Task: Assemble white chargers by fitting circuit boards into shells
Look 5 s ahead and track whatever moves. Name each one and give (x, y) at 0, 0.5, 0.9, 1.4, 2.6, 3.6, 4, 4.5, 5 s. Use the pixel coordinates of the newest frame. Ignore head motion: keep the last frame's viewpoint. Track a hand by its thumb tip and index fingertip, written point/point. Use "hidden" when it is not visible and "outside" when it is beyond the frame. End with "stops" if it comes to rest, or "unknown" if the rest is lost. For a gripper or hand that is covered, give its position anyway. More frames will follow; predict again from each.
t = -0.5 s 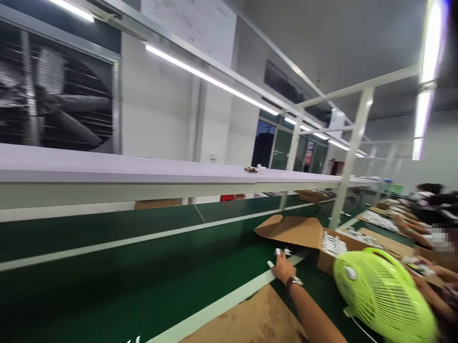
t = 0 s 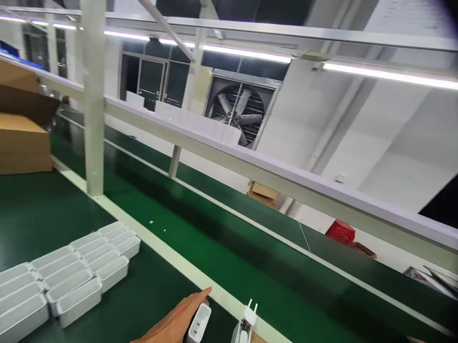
white charger shell: (199, 323) (198, 323) (197, 330) (194, 322) outside outside outside outside outside
left hand: outside/(209, 289) outside/(209, 289) outside/(204, 294) outside/(200, 294) outside/(206, 321) outside/(207, 326) outside/(208, 325) outside/(208, 328) outside/(208, 330)

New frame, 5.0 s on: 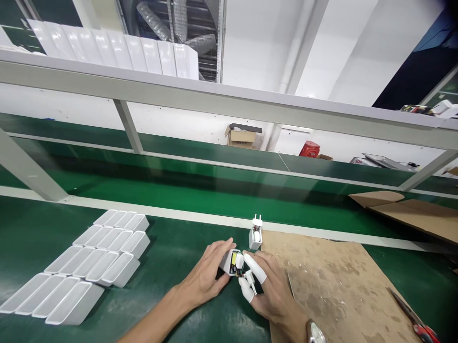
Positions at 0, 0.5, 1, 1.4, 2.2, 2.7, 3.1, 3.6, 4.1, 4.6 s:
white charger shell: (230, 262) (233, 264) (234, 263) (234, 261) (233, 260) (233, 268) (236, 272) (233, 265) stops
circuit board with white plug cap: (238, 263) (231, 261) (235, 256) (230, 259) (228, 255) (242, 246) (245, 248) (248, 250) (232, 259) (234, 261)
left hand: (225, 268)/(232, 241) (224, 271)/(228, 238) (233, 280)/(219, 231) (231, 272)/(225, 235) (226, 264)/(223, 233) (234, 281)/(222, 242) (238, 289)/(225, 248) (238, 289)/(224, 243) (233, 281)/(231, 254) (233, 274)/(239, 265)
right hand: (251, 275)/(245, 254) (251, 272)/(241, 255) (248, 274)/(237, 264) (244, 272)/(236, 260) (242, 273)/(233, 257) unknown

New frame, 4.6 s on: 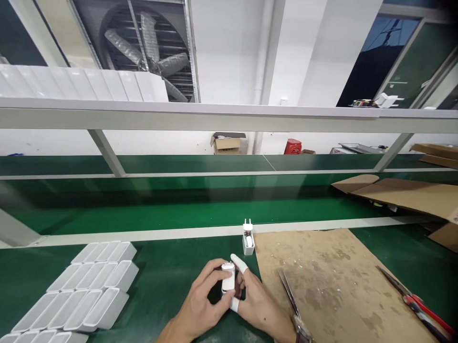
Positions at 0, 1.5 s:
white charger shell: (228, 280) (239, 240)
circuit board with white plug cap: (228, 273) (239, 230)
left hand: (228, 288)/(232, 276) (244, 256)/(232, 226)
right hand: (231, 298)/(231, 257) (261, 265)/(256, 234)

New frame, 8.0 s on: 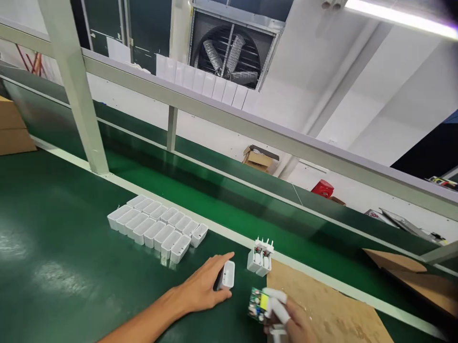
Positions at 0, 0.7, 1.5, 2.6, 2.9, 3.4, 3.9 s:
white charger shell: (227, 275) (218, 273) (220, 288) (226, 283) stops
circuit board with white plug cap: (260, 306) (240, 294) (259, 279) (243, 288) stops
left hand: (224, 297)/(232, 253) (217, 291)/(222, 248) (222, 322)/(230, 280) (224, 287)/(239, 265) (225, 288)/(239, 267) (226, 290)/(239, 266) (228, 291)/(240, 266)
right hand: (278, 300)/(265, 296) (255, 307)/(248, 278) (269, 295)/(272, 267) (252, 309)/(256, 276) (249, 309)/(254, 276) (248, 311)/(252, 278) (250, 311)/(252, 279)

